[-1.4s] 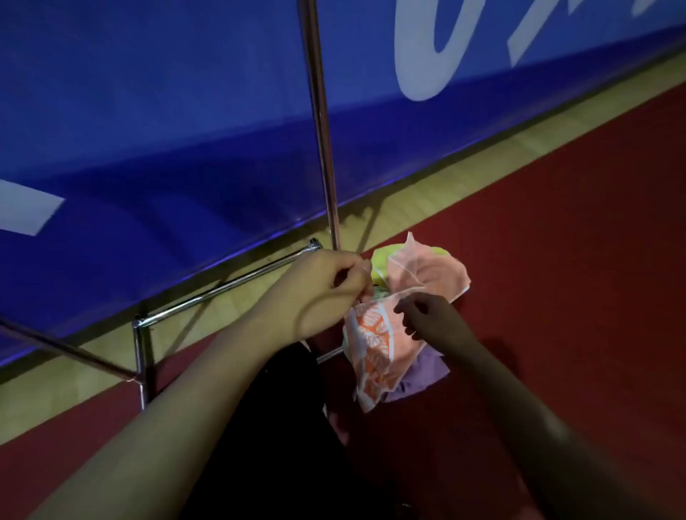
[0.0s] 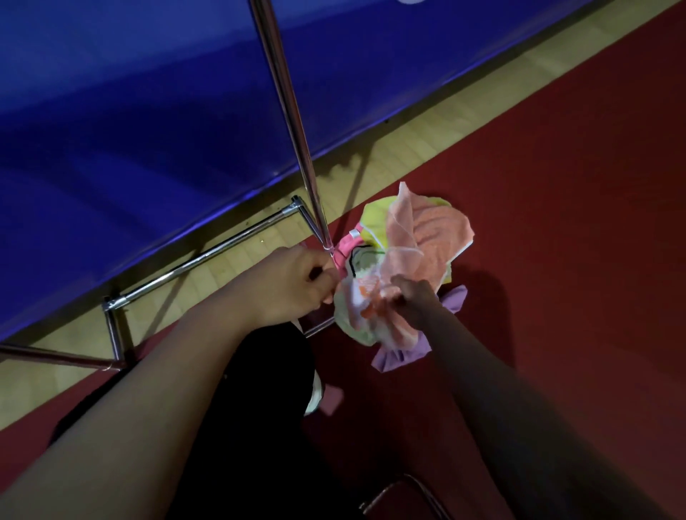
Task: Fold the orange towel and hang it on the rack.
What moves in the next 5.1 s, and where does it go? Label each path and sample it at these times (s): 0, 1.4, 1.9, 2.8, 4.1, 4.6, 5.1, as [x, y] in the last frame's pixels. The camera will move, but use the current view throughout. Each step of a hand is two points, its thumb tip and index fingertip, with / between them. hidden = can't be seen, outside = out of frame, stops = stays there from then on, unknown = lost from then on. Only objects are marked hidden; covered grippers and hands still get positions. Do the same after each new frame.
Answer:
orange towel with white trim: [407, 266] outside outside outside outside outside outside
left hand: [334, 271]/[335, 293] outside outside outside outside outside outside
right hand: [389, 287]/[386, 290] outside outside outside outside outside outside

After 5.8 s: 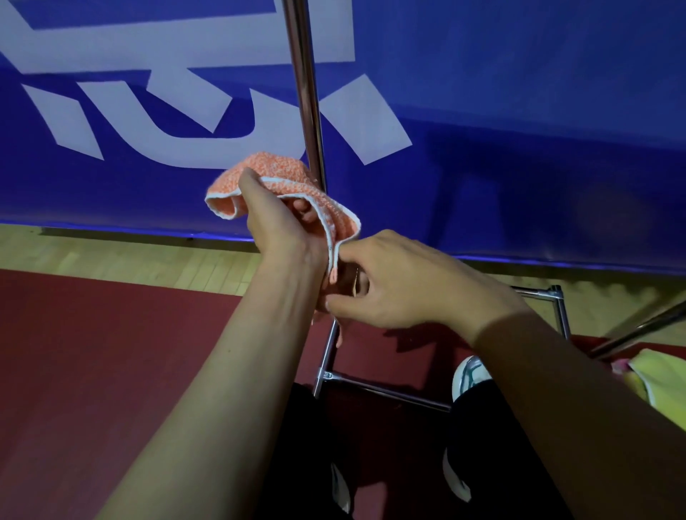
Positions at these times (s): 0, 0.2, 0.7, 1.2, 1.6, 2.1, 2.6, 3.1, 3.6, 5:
orange towel with white trim: [311, 198] [310, 200] [347, 257] [339, 254] [358, 282] [383, 279] [397, 295] [417, 282] [404, 305] [357, 269]
left hand: [263, 170]/[286, 199] [260, 168]/[285, 193] [265, 171]/[274, 179] [219, 187]/[236, 198] [315, 233]/[309, 253] [326, 271]/[301, 292] [341, 272]/[320, 283] [411, 230]/[407, 250] [409, 216]/[403, 241] [300, 154]/[312, 190]
right hand: [320, 301]/[358, 289] [318, 286]/[358, 280] [393, 208]/[406, 227] [446, 205]/[458, 221] [454, 197]/[452, 213] [485, 169]/[476, 188] [481, 165]/[467, 185] [403, 218]/[400, 228] [406, 209]/[397, 226] [422, 262]/[425, 261]

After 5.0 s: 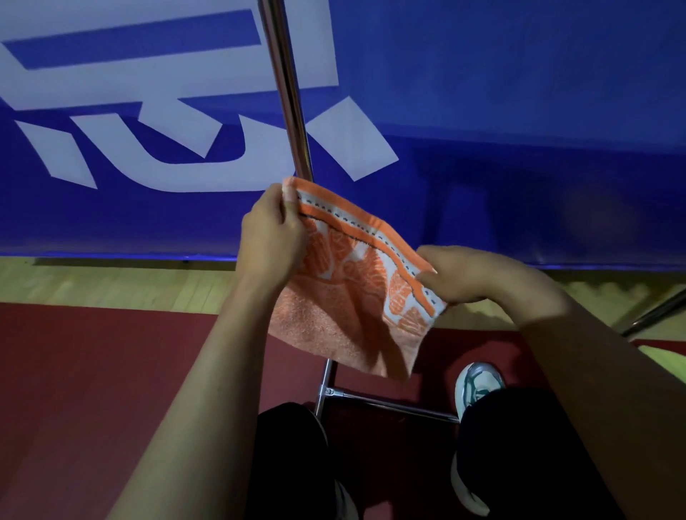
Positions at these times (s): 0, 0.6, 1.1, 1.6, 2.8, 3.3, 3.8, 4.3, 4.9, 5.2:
orange towel with white trim: [352, 284] [391, 300] [394, 279] [393, 293] [386, 309] [376, 330] [376, 333] [375, 338] [403, 317] [401, 305]
left hand: [290, 178]/[303, 210] [380, 221]/[374, 240] [387, 232]/[375, 250] [386, 238]/[380, 257] [374, 230]/[370, 248] [378, 241]/[370, 262] [374, 263]/[376, 277] [381, 264]/[376, 282] [391, 265]/[376, 265] [403, 260]/[379, 270]
right hand: [415, 273]/[418, 273] [396, 212]/[381, 225] [396, 220]/[393, 214] [394, 220]/[387, 215] [388, 226]/[362, 188] [387, 256]/[361, 224] [386, 271]/[387, 290] [387, 279]/[395, 299] [392, 267]/[406, 263] [383, 258]/[398, 258]

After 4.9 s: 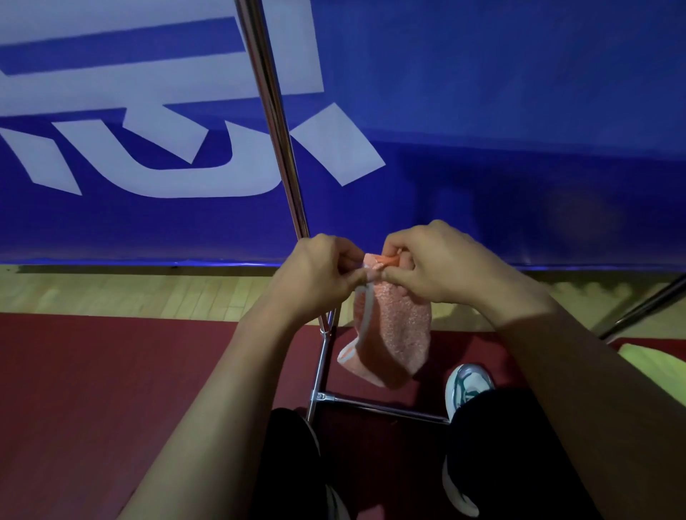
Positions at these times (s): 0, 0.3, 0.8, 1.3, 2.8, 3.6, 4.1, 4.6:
orange towel with white trim: [389, 322] [387, 311] [393, 331] [398, 324] [389, 325] [369, 298] [365, 290] [352, 275]
left hand: [376, 271]/[361, 270] [387, 266]/[365, 276] [383, 275]/[375, 286] [377, 292]/[380, 289] [384, 259]/[369, 281] [345, 222]/[336, 242] [313, 210]/[318, 229] [300, 191]/[312, 211]
right hand: [377, 272]/[391, 268] [368, 264]/[383, 263] [376, 273]/[383, 269] [384, 263]/[396, 270] [370, 267]/[386, 263] [380, 287]/[397, 286] [374, 271]/[397, 257] [379, 247]/[399, 240]

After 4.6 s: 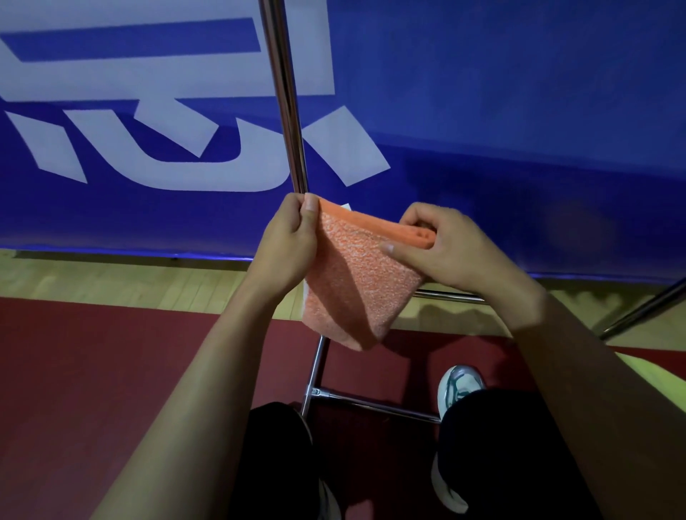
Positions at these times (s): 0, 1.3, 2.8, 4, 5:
orange towel with white trim: [357, 273] [363, 273] [359, 281] [356, 265] [393, 274]
left hand: [310, 190]/[320, 210] [270, 183]/[296, 202] [319, 222]/[309, 274] [317, 251]/[326, 231] [378, 235]/[382, 238]
right hand: [384, 247]/[403, 242] [401, 210]/[383, 208] [381, 255]/[391, 250] [410, 211]/[404, 211] [403, 178]/[398, 220]

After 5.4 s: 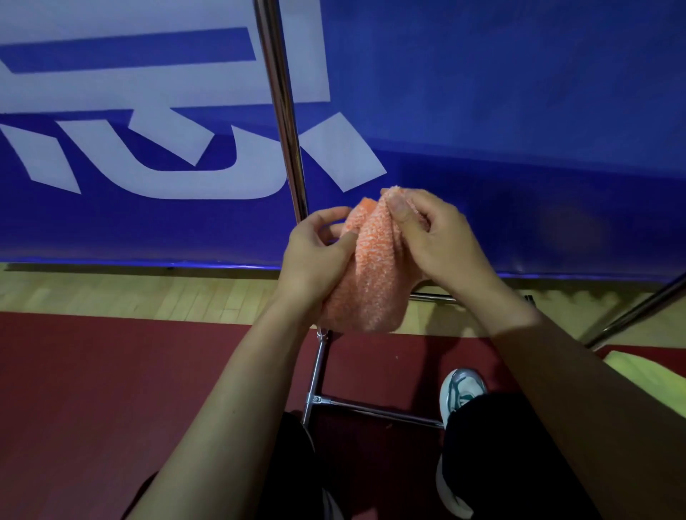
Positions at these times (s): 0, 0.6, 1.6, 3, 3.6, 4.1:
orange towel with white trim: [370, 268] [379, 276] [417, 275] outside outside outside
left hand: [356, 228]/[351, 213] [377, 219]/[383, 217] [387, 230]/[380, 237] outside outside outside
right hand: [392, 196]/[381, 207] [386, 206]/[400, 219] [449, 173]/[430, 215] outside outside/[371, 15] [439, 71]/[404, 78]

